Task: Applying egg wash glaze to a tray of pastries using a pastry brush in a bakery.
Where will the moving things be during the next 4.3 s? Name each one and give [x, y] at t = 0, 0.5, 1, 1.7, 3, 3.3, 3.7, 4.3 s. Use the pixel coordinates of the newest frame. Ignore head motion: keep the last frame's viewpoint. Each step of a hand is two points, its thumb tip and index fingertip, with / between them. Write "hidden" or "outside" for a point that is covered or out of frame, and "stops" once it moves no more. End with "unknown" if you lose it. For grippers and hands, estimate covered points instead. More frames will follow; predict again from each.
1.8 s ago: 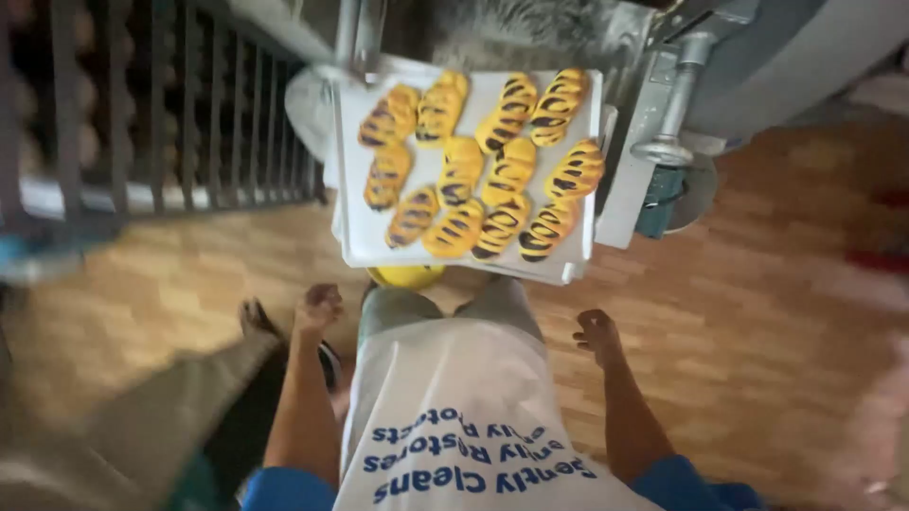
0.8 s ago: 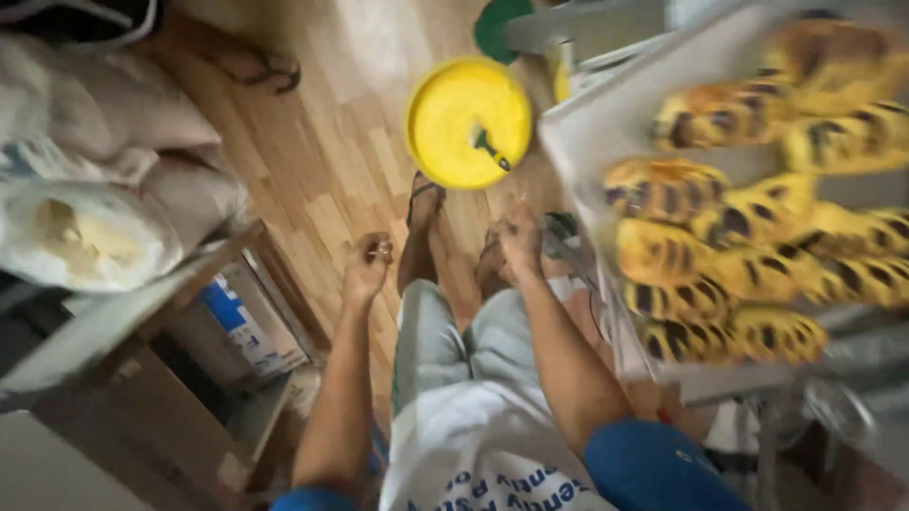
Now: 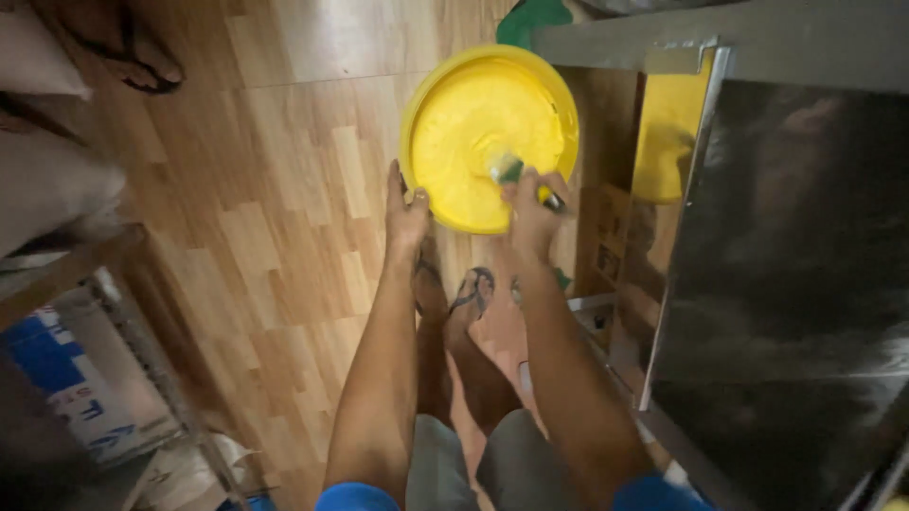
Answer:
pastry brush with green and yellow handle: [524, 182] [557, 180] [543, 251] [592, 486] outside hidden outside outside
left hand: [418, 190]/[391, 163] [460, 245]/[429, 223] [474, 333]/[439, 313] [466, 414]/[451, 391] outside outside outside outside
right hand: [528, 176]/[524, 188] [549, 170]/[554, 177] [532, 222]/[535, 237] [541, 411]/[553, 439] outside outside outside outside

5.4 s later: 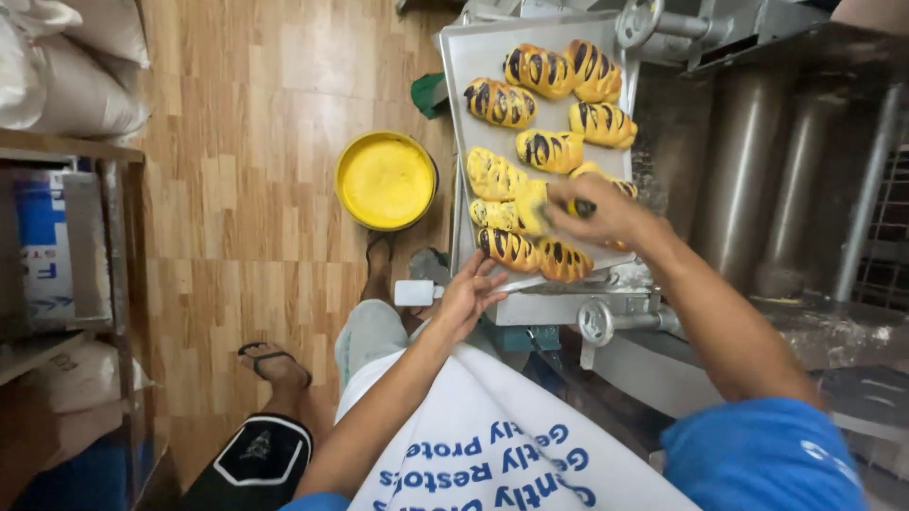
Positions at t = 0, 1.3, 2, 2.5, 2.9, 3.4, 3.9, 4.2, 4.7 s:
pastry brush with green and yellow handle: [555, 207] [543, 288] [518, 241] [494, 255] [536, 244] [556, 228] [547, 241] [543, 241] [537, 235]
left hand: [490, 288]/[479, 252] [477, 289]/[479, 259] [441, 301]/[449, 283] [424, 299]/[434, 279] [416, 292]/[423, 273] [427, 294]/[436, 276] [464, 305]/[477, 289] [487, 310]/[493, 285] [496, 315]/[495, 284]
right hand: [548, 218]/[555, 217] [539, 290]/[543, 301] [505, 238]/[515, 251] [491, 270]/[493, 269] [526, 250]/[536, 257] [547, 224]/[557, 241] [548, 225]/[555, 239] [534, 230]/[543, 231] [532, 222]/[520, 208]

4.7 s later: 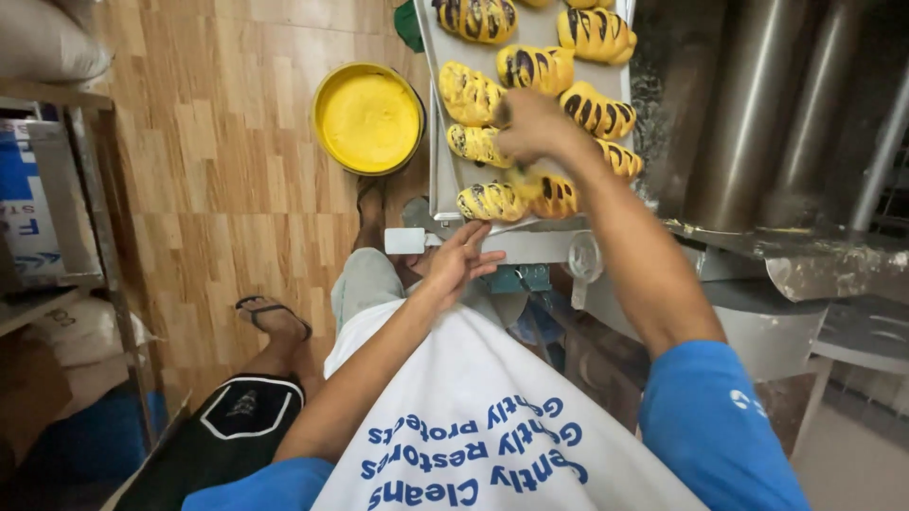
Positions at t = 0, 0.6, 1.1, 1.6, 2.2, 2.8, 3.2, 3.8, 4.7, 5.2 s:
pastry brush with green and yellow handle: [517, 159] [470, 159] [504, 182] [539, 233] [622, 206] [566, 245] [546, 230] [556, 197] [605, 203] [591, 183]
left hand: [479, 253]/[479, 221] [472, 256]/[477, 219] [474, 252]/[477, 216] [458, 234]/[465, 197] [494, 250]/[503, 219] [504, 250]/[517, 218] [502, 251]/[515, 217] [498, 250]/[512, 216] [520, 239]/[526, 208] [524, 248]/[526, 226]
right hand: [509, 144]/[497, 130] [452, 171]/[456, 166] [489, 182]/[496, 191] [535, 235]/[537, 248] [614, 199]/[612, 217] [561, 251]/[571, 256] [538, 246]/[540, 241] [544, 205]/[548, 211] [604, 188]/[611, 211] [577, 181]/[580, 195]

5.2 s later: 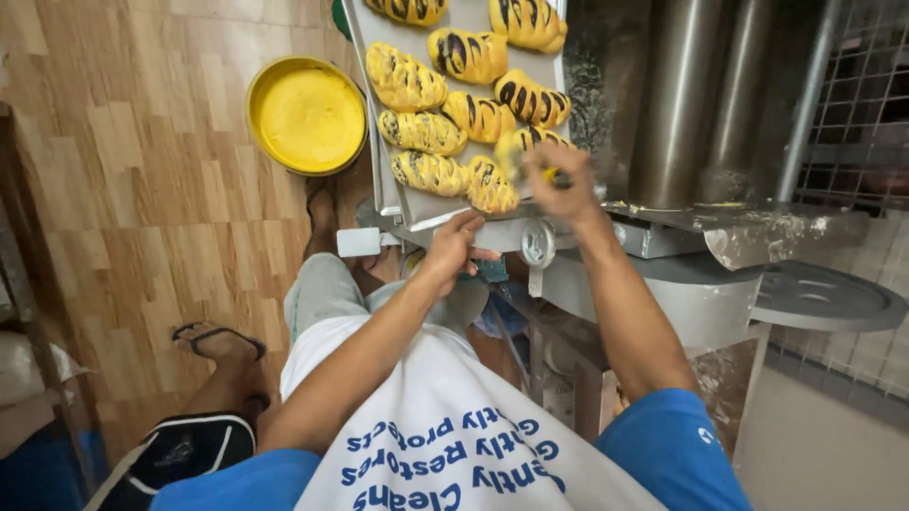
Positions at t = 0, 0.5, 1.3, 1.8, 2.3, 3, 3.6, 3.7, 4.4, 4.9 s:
pastry brush with green and yellow handle: [534, 168] [497, 170] [530, 213] [520, 201] [529, 163] [506, 113] [466, 102] [478, 120] [540, 126] [514, 124]
left hand: [473, 238]/[476, 216] [468, 240]/[466, 205] [462, 233]/[466, 199] [464, 231]/[469, 198] [469, 235]/[472, 203] [449, 234]/[448, 203] [441, 233]/[446, 200] stops
right hand: [520, 166]/[525, 180] [485, 176]/[487, 173] [524, 206]/[545, 218] [515, 214]/[517, 218] [530, 151]/[537, 169] [497, 103]/[506, 117] [455, 109]/[460, 117] [474, 126]/[476, 123] [533, 119]/[544, 142] [502, 111]/[508, 112]

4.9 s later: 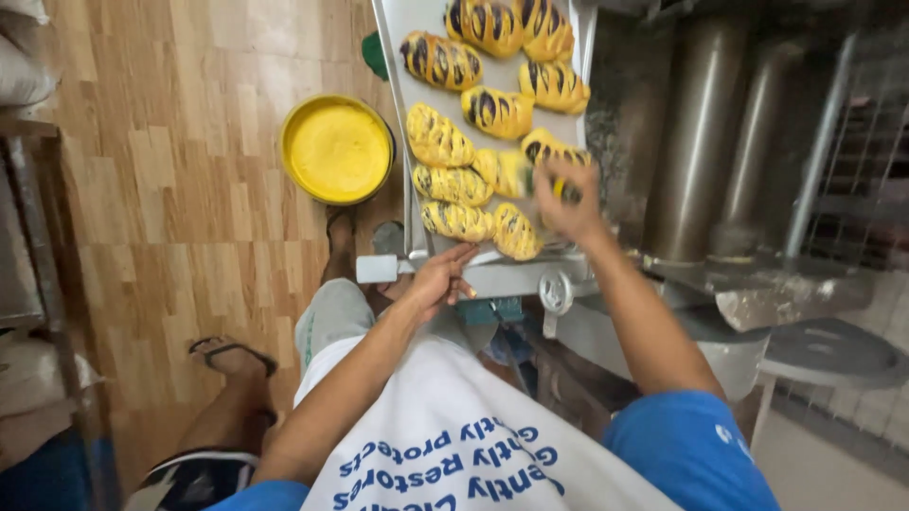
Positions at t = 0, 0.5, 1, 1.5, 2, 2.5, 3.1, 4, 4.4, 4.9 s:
pastry brush with green and yellow handle: [541, 183] [534, 168] [544, 146] [501, 108] [550, 150] [554, 166] [537, 210] [455, 268] [468, 155] [438, 113]
left hand: [461, 274]/[469, 248] [459, 272]/[469, 246] [454, 272]/[465, 246] [453, 269]/[463, 246] [440, 274]/[455, 246] [414, 280]/[431, 255] [210, 338]/[205, 328] [332, 214]/[361, 139] [133, 70]/[151, 7] [136, 48]/[156, 2]
right hand: [530, 170]/[537, 173] [533, 173]/[536, 185] [537, 136]/[546, 156] [488, 98]/[501, 107] [544, 139]/[555, 157] [539, 158]/[549, 179] [532, 208]/[534, 216] [479, 264]/[458, 286] [480, 153]/[471, 163] [426, 92]/[422, 99]

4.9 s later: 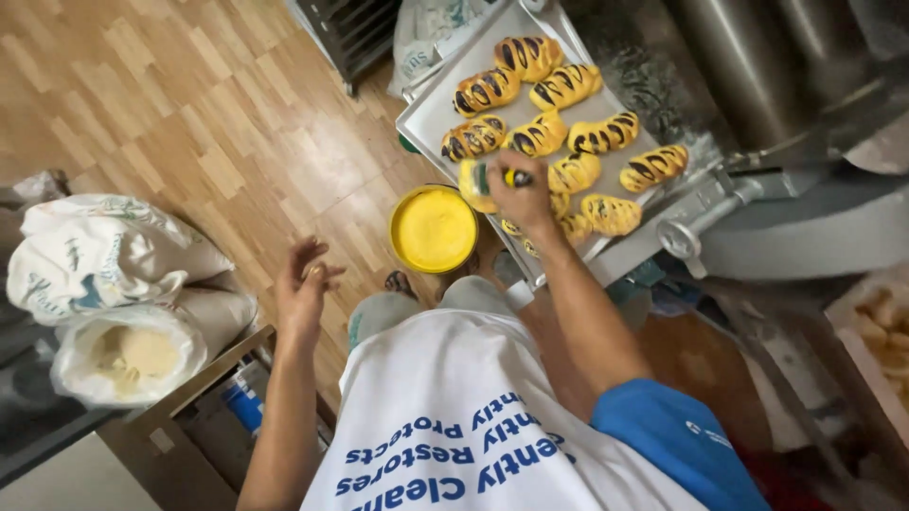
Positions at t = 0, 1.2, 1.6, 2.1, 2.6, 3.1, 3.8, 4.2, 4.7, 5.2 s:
pastry brush with green and yellow handle: [496, 179] [536, 138] [505, 146] [423, 144] [565, 132] [527, 112] [499, 141] [521, 147] [542, 151] [591, 128]
left hand: [319, 271]/[313, 240] [483, 231]/[482, 210] [489, 238]/[488, 206] [485, 242]/[483, 209] [460, 232]/[475, 221] [420, 179]/[430, 153] [412, 182]/[435, 156] [419, 183]/[442, 156] [418, 177]/[436, 148] [425, 184]/[435, 155]
right hand: [479, 172]/[480, 179] [538, 118]/[540, 120] [482, 125]/[493, 121] [428, 149]/[429, 147] [573, 118]/[571, 127] [522, 102]/[519, 114] [500, 135]/[491, 152] [529, 137]/[512, 155] [545, 153]/[544, 166] [594, 99]/[593, 107]

